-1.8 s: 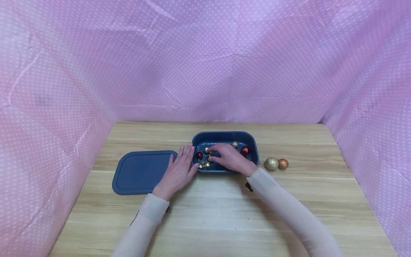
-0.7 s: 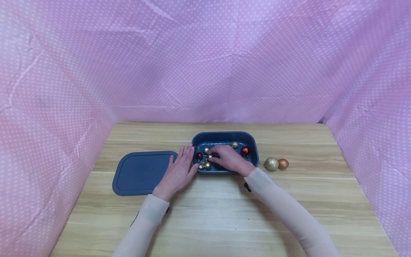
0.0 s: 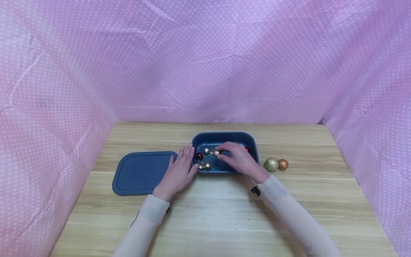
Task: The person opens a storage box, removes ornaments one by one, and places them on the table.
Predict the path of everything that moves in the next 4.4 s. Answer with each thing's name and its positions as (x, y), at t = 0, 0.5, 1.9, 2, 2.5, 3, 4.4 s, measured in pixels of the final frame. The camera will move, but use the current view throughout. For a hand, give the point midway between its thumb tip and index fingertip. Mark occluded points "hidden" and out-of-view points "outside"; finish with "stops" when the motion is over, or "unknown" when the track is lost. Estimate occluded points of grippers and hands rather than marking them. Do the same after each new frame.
small shiny gold ornament: (216, 153) (223, 152) (256, 147) (259, 147) (272, 148) (284, 149) (303, 157)
right hand: (215, 154) (222, 153) (257, 148) (260, 148) (274, 150) (287, 151) (306, 159)

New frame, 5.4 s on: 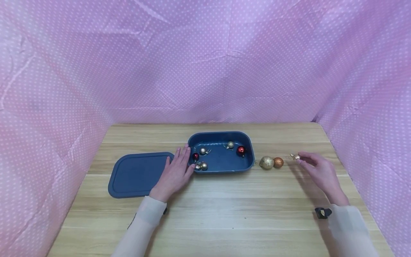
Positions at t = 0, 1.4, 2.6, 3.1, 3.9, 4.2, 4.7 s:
small shiny gold ornament: (297, 158) (291, 162) stops
right hand: (300, 159) (292, 162) (293, 163) (292, 156) (250, 159) (234, 162) (213, 162)

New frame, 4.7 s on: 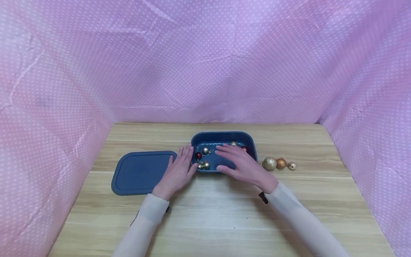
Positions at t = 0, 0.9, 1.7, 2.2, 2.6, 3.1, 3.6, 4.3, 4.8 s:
small satin gold ornament: (206, 165) (206, 165) (206, 166) (207, 165) (210, 160) (216, 158) (223, 156) (234, 155) (244, 153)
right hand: (215, 162) (203, 162) (202, 165) (203, 165) (207, 160) (213, 158) (220, 156) (233, 156) (243, 155)

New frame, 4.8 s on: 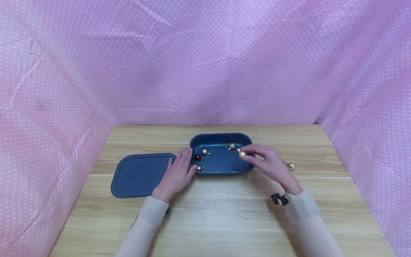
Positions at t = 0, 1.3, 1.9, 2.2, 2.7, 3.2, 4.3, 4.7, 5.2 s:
small satin gold ornament: (242, 154) (272, 156) (289, 156) (296, 157) (305, 158) (309, 161) (301, 166) stops
right hand: (241, 155) (273, 156) (291, 158) (299, 158) (307, 160) (311, 162) (304, 166) stops

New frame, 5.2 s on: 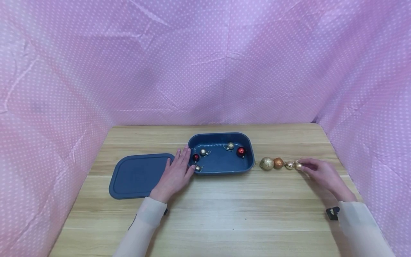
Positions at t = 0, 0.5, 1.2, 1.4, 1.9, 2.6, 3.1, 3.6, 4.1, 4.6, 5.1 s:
right hand: (300, 167) (301, 166) (307, 157) (302, 157) (272, 159) (225, 166) (206, 163) (197, 161) (195, 165) stops

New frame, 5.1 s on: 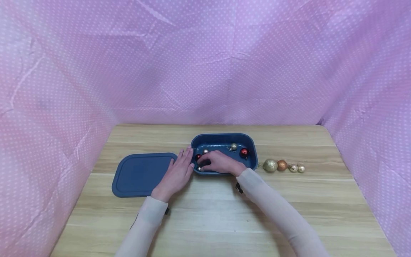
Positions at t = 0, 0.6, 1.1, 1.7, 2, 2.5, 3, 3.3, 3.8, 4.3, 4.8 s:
small shiny gold ornament: (200, 168) (201, 168) (201, 168) (206, 160) (210, 156) (220, 153) (233, 152) (242, 152) (259, 152) (277, 154) (293, 156)
right hand: (197, 168) (196, 169) (197, 168) (204, 160) (209, 156) (219, 154) (233, 153) (243, 153) (260, 152) (279, 155) (295, 156)

